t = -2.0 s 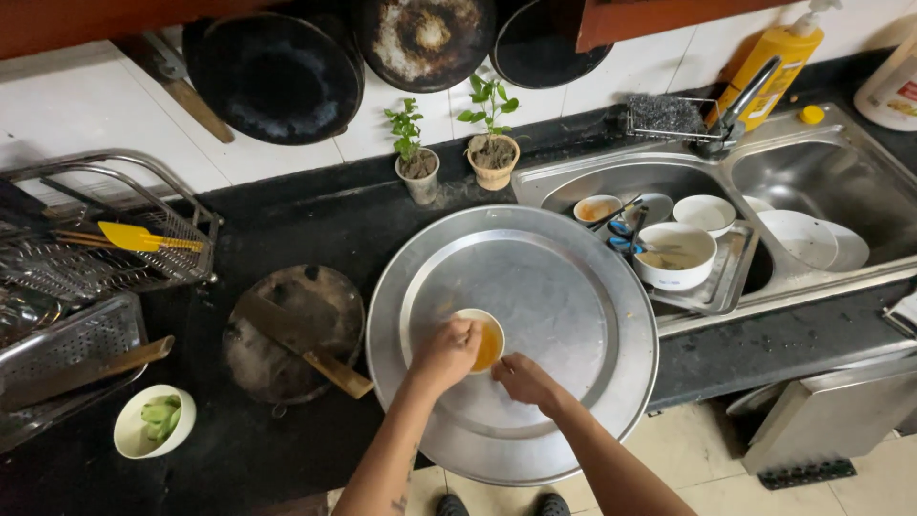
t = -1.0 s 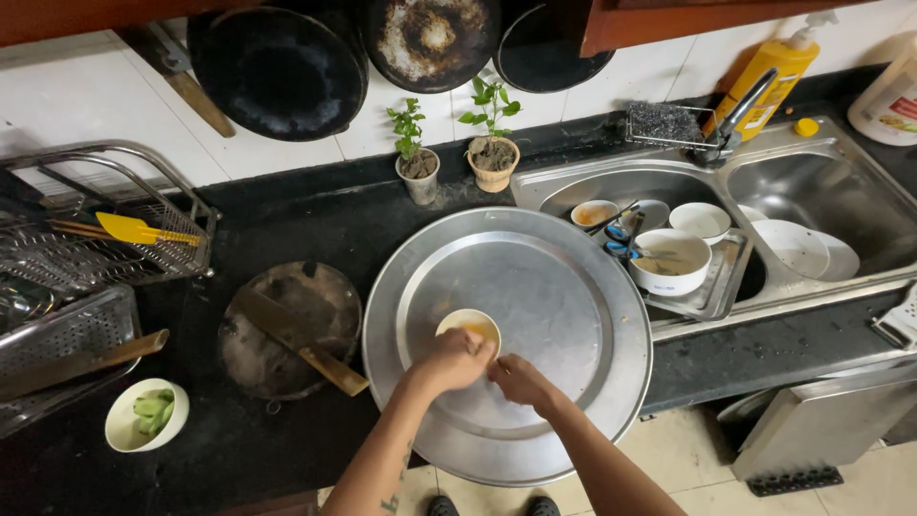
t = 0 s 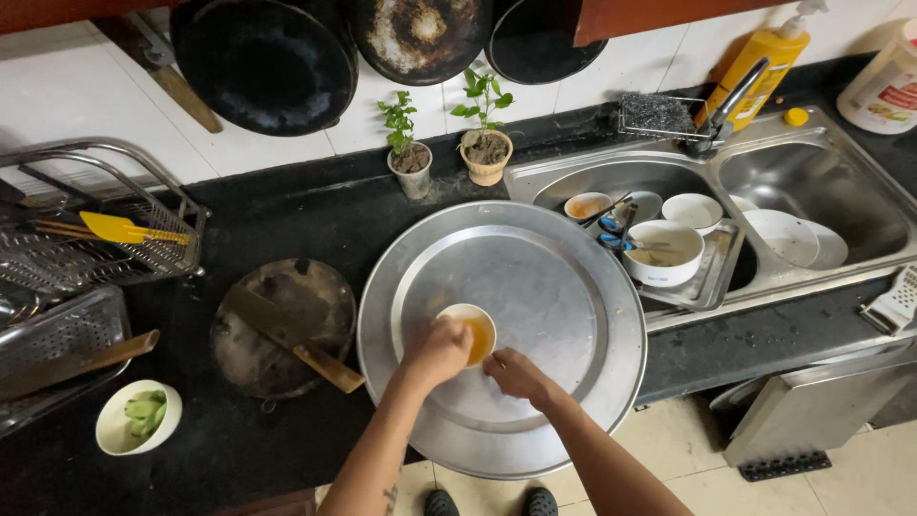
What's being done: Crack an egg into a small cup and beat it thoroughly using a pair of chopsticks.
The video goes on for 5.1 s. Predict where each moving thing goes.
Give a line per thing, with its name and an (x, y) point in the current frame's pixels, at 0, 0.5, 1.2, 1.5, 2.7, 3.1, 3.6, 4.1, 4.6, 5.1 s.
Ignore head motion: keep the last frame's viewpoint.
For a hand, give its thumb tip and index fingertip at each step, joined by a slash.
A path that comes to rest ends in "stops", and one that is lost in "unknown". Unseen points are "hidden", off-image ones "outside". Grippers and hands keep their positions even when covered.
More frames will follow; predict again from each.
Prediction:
left hand: (469, 333)/(456, 343) (469, 346)/(471, 355) (488, 345)/(477, 361) (469, 314)/(464, 330) (485, 337)/(475, 355) (482, 342)/(479, 355) (485, 343)/(477, 348) (473, 318)/(462, 336) (476, 345)/(465, 363) (467, 352)/(472, 343)

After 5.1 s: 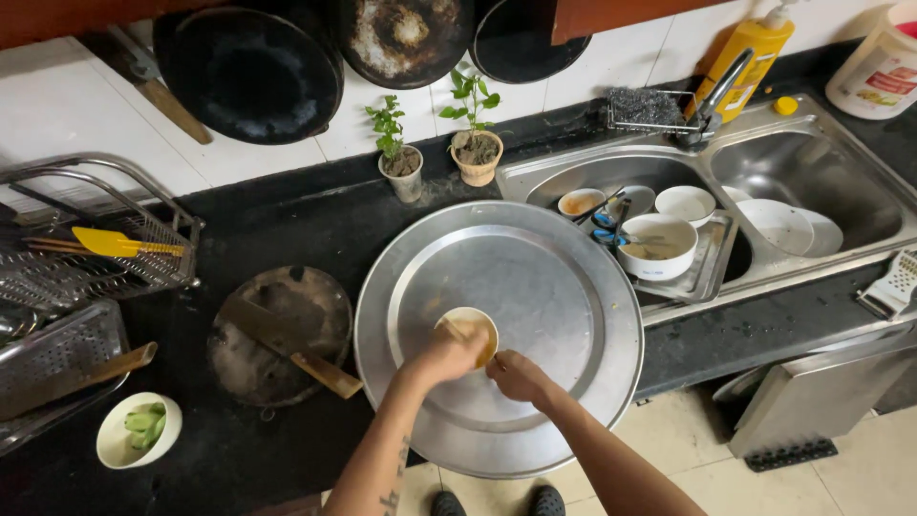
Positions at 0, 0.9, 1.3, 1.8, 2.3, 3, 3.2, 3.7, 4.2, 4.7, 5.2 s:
pair of wooden chopsticks: (454, 331) (450, 326) (456, 333) (449, 321) (460, 333) (465, 334) (462, 332) (432, 341) (422, 341) (447, 371) (462, 368)
left hand: (466, 352)/(471, 342) (478, 324)/(476, 333) (481, 338)/(465, 365) (467, 311)/(467, 322) (466, 332)/(466, 336) (483, 344)/(472, 359) (475, 340)/(462, 354) (449, 338)/(446, 333) (435, 328)/(443, 325) (467, 360)/(460, 374) (477, 361)/(465, 386)

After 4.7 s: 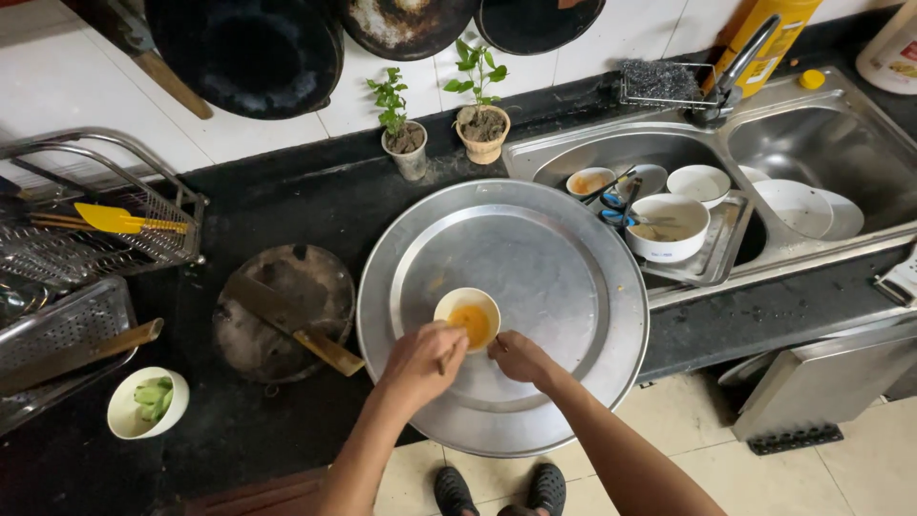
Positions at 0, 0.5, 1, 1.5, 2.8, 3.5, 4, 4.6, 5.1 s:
pair of wooden chopsticks: (449, 351) (464, 348) (451, 332) (450, 338) (458, 334) (469, 325) (463, 314) (461, 314) (472, 322)
left hand: (469, 340)/(461, 354) (478, 341)/(466, 366) (471, 321)/(482, 335) (464, 334)/(460, 352) (476, 335)/(476, 348) (484, 334)/(475, 351) (480, 303)/(476, 327) (478, 323)/(479, 324) (483, 318)/(470, 334)

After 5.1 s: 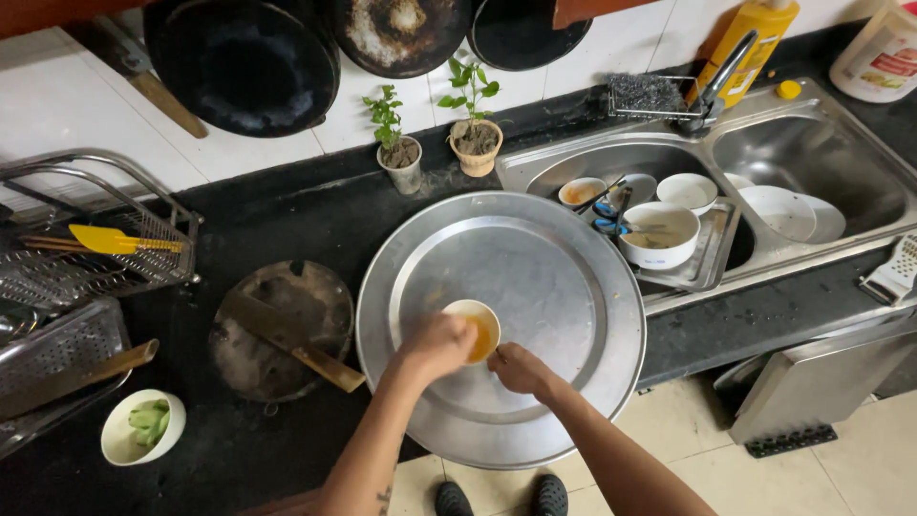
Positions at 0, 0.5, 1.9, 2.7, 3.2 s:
left hand: (474, 331)/(462, 347) (488, 338)/(480, 357) (481, 320)/(479, 335) (486, 327)/(472, 353) (484, 326)/(471, 344)

